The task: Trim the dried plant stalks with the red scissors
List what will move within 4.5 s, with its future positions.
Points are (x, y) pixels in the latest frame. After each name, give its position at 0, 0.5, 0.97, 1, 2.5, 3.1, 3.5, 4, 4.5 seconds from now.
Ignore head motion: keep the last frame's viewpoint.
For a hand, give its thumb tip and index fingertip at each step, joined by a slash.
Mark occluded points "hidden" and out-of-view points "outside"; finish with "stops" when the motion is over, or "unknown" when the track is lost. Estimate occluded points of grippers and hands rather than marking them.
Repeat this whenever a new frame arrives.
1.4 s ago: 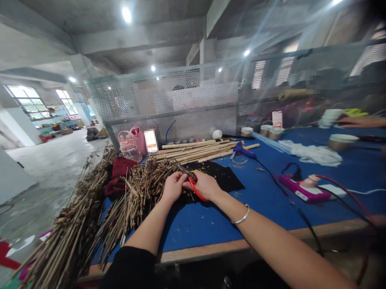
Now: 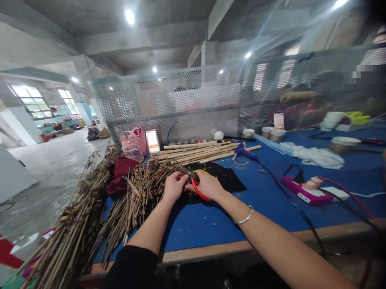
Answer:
left hand: (189, 175)/(187, 177) (188, 174)/(188, 175) (187, 173)/(186, 177) (187, 173)/(186, 177) (192, 178)/(192, 177) (191, 178)/(191, 176) (193, 182)/(193, 179) (192, 177)/(190, 177) (191, 176)/(188, 175)

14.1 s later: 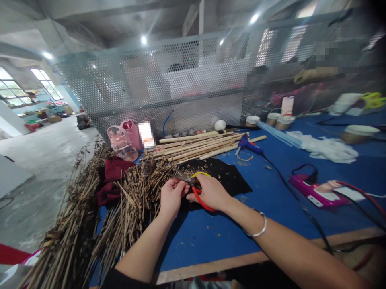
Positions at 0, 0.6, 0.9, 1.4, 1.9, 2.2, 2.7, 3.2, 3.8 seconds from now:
right hand: (188, 196)/(196, 185) (189, 197)/(196, 185) (189, 192)/(196, 186) (189, 197)/(194, 186) (190, 192)/(198, 189) (190, 188)/(195, 185) (190, 195)/(193, 186) stops

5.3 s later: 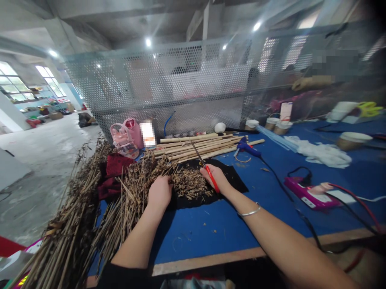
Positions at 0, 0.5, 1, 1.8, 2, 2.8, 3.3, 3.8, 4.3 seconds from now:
red-handled scissors: (206, 168) (204, 169) (203, 170) (207, 166) (203, 170) (197, 179) (196, 181) stops
thin dried plant stalk: hidden hidden hidden (203, 208) (201, 207) (195, 199) (203, 204) stops
left hand: (170, 184)/(171, 183) (166, 184)/(168, 180) (166, 183)/(168, 184) (206, 199)/(203, 192) (204, 193)/(199, 183) (196, 184)/(193, 174) (199, 190)/(195, 184) stops
right hand: (199, 170)/(206, 176) (197, 173)/(205, 177) (197, 174)/(204, 177) (197, 174)/(202, 173) (194, 180)/(199, 177) (191, 189)/(195, 178) (189, 191)/(193, 182) (190, 193)/(195, 183) (190, 191)/(195, 185)

